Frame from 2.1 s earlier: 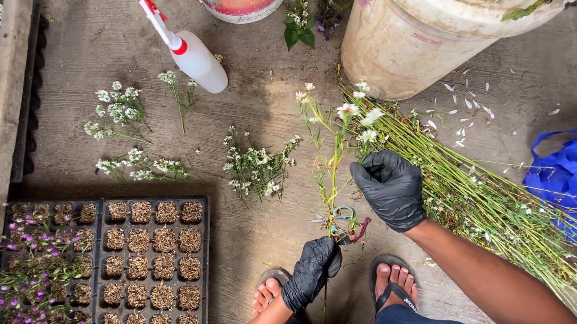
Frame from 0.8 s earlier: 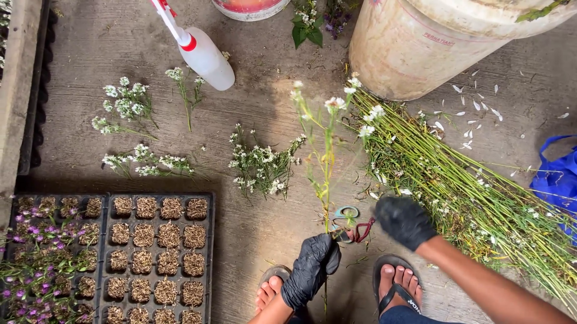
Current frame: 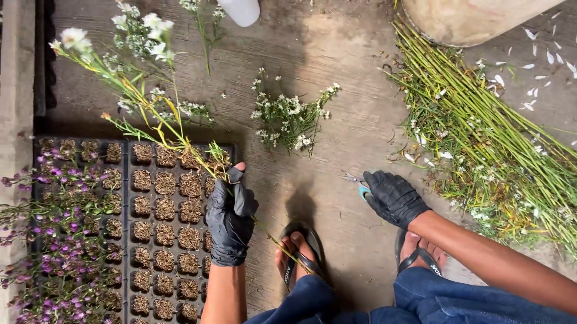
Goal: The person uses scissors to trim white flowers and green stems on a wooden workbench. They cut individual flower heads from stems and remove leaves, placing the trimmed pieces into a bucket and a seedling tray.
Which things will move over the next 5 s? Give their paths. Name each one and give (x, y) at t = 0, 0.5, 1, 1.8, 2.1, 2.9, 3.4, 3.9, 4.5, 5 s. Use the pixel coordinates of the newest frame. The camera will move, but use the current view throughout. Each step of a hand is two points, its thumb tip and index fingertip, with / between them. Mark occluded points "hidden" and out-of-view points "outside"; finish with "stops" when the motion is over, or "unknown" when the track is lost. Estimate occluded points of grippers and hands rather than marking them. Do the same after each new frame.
teal-handled scissors: (362, 185) (362, 188) (351, 191) (336, 169) (332, 173) (322, 172) (346, 180) (347, 182) (358, 186) (358, 186)
long branching stem with white flowers: (180, 140) (93, 116) (254, 130) (296, 145) (298, 147) (291, 149) (275, 145) (276, 143) (318, 152) (335, 155)
left hand: (221, 175)/(243, 166) (155, 168)/(184, 150) (261, 180)/(282, 179) (293, 196)/(315, 198) (299, 201)/(318, 199) (296, 210)/(310, 200) (280, 197)/(297, 192) (280, 194)/(301, 191) (310, 204)/(332, 207) (324, 211)/(342, 209)
right hand: (367, 197)/(365, 176) (369, 197)/(365, 176) (351, 201)/(346, 179) (336, 182)/(327, 158) (333, 183)/(324, 160) (321, 181)/(312, 164) (348, 189)/(347, 171) (350, 187)/(348, 177) (354, 140)/(360, 111) (357, 129)/(361, 122)

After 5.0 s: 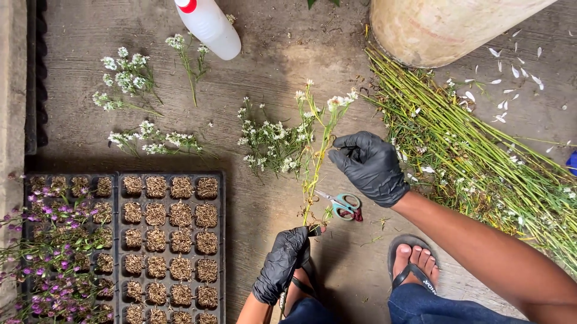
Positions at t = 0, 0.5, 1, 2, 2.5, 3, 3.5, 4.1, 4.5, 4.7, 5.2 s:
long branching stem with white flowers: (316, 176) (316, 176) (321, 177) (311, 175) (317, 176) (318, 178) (319, 179) (317, 176) (321, 171) (325, 171) (329, 172)
left hand: (308, 233)/(326, 228) (309, 230)/(327, 227) (310, 231)/(328, 228) (311, 234)/(327, 229) (312, 234)/(332, 231) (311, 232)/(321, 238) (311, 234)/(328, 231) (308, 229)/(320, 231) (307, 229)/(315, 219) stops
right hand: (333, 151)/(336, 144) (333, 152)/(338, 155) (331, 167)/(335, 167) (350, 155)/(352, 143) (335, 154)/(337, 143) (343, 150)/(345, 133) (336, 157)/(336, 151) (367, 156)/(367, 153) (370, 150)/(371, 143) (358, 151)/(346, 139) (355, 155)/(347, 144)

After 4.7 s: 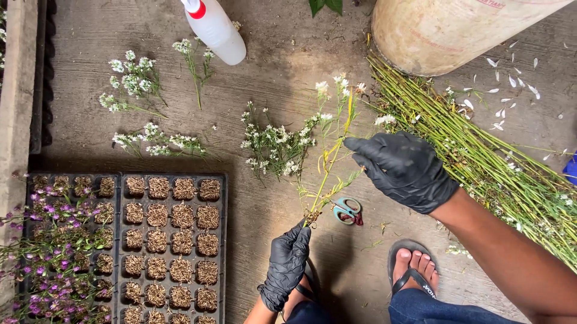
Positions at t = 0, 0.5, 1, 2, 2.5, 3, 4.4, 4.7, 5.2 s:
long branching stem with white flowers: (326, 175) (330, 176) (333, 178) (332, 177) (328, 175) (329, 177) (332, 179) (334, 180) (337, 179)
right hand: (359, 154)/(348, 142) (357, 158)/(348, 147) (358, 160)/(354, 151) (369, 168)/(348, 159) (368, 162)/(369, 155) (356, 159)/(358, 154) (352, 162)/(352, 158) (351, 161)/(353, 158) (363, 163)/(355, 167)

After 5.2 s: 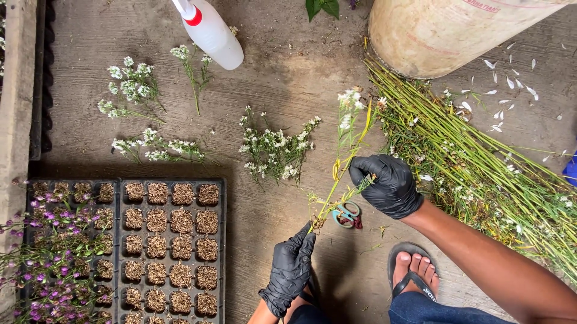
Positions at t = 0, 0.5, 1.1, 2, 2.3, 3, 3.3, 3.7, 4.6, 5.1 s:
teal-handled scissors: (343, 213) (339, 211) (342, 206) (337, 205) (336, 203) (336, 203) (336, 203) (335, 205) (346, 236) (346, 236)
long branching stem with white flowers: (335, 183) (316, 179) (309, 181) (313, 180) (313, 179) (312, 179) (313, 178) (313, 181) (292, 195) (265, 192)
left hand: (312, 238)/(313, 222) (300, 232)/(300, 219) (297, 234)/(299, 226) (298, 235)/(300, 226) (298, 234)/(299, 225) (298, 233)/(299, 224) (298, 233)/(299, 224) (298, 234)/(299, 225) (283, 241)/(291, 244) (271, 236)/(275, 229)
right hand: (360, 167)/(352, 172) (343, 217)/(344, 206) (342, 211)/(338, 201) (338, 209)/(330, 190) (337, 209)/(329, 190) (337, 210)/(328, 193) (340, 211)/(329, 191) (336, 211)/(329, 194) (336, 210)/(333, 206) (335, 176)/(333, 175)

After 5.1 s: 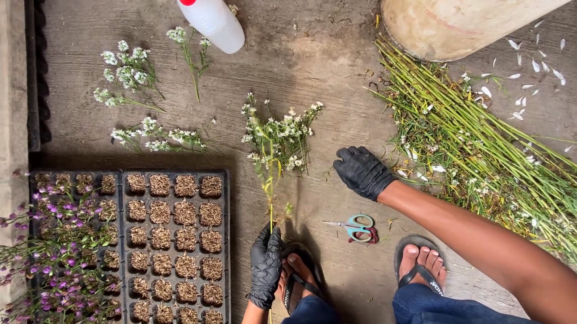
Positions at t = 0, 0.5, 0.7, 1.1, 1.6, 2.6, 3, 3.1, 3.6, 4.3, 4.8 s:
long branching stem with white flowers: (270, 184) (277, 182) (267, 184) (331, 175) (336, 180) (350, 218) stops
small white flower sprig: (332, 169) (351, 175) (363, 173) hidden hidden (388, 156) (401, 179) (398, 175) (378, 151) (354, 133) (344, 127)
left hand: (277, 229)/(280, 221) (283, 230)/(267, 214) (280, 230)/(272, 219) (311, 234)/(312, 219) (321, 233)/(311, 212) (373, 170)/(374, 162) (376, 182)/(384, 176) (379, 185)/(387, 178) (374, 185)/(376, 178) (380, 182)/(378, 160) (363, 161)/(368, 154)
right hand: (343, 167)/(341, 167) (370, 165)/(367, 164) (385, 165)/(382, 164) (432, 179)/(427, 172) (416, 175)/(411, 170) (424, 132)/(416, 126) (418, 156)/(410, 151) (407, 166)/(400, 160) (402, 168)/(411, 164) (384, 192)/(386, 183) (406, 181)/(403, 180)

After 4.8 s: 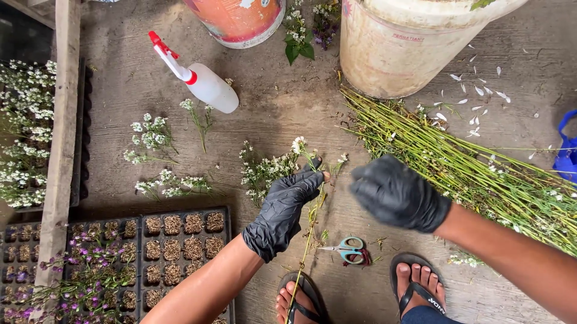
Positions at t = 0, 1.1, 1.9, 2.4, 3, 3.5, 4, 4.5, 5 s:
teal-handled scissors: (347, 249) (347, 249) (347, 249) (347, 249) (347, 249) (347, 249) (347, 249) (341, 248) (382, 194)
small white flower sprig: (304, 152) (319, 149) (332, 154) (333, 154) (333, 166) (330, 167) (326, 159) (327, 159) (317, 160)
left hand: (321, 177)/(327, 172) (335, 172)/(334, 175) (343, 180)/(342, 180) (353, 190)/(347, 183) (346, 185)/(343, 183) (338, 183)/(337, 183) (334, 177)/(338, 178) (334, 179)/(341, 183) (323, 180)/(335, 171)
right hand: (358, 189)/(358, 190) (344, 196)/(346, 192) (340, 175)/(335, 168) (343, 174)/(339, 173) (340, 179)/(339, 181) (339, 187)/(340, 189) (354, 232)/(355, 221) (344, 252)/(343, 241) (377, 201)/(368, 181)

